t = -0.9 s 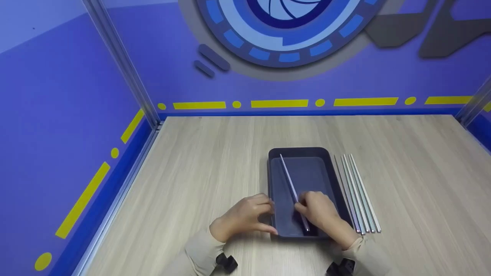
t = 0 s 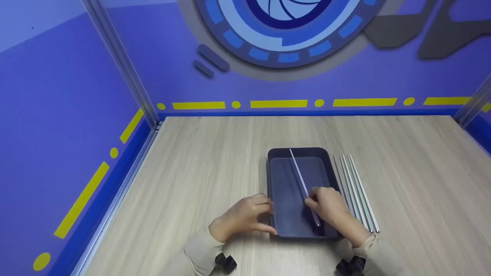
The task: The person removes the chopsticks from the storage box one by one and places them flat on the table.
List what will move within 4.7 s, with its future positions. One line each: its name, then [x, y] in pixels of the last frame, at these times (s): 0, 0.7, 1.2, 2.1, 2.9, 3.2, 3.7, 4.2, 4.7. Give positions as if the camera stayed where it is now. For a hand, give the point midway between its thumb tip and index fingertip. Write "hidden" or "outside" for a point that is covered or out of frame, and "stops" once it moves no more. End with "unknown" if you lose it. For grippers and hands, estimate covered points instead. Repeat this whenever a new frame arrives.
metal chopstick: [305, 187] [317, 185] [329, 184] [345, 187] [357, 188] [361, 188] [366, 189] stops
right hand: [313, 203] [323, 199] [334, 198] [349, 199] [362, 201] [366, 203] [373, 204] stops

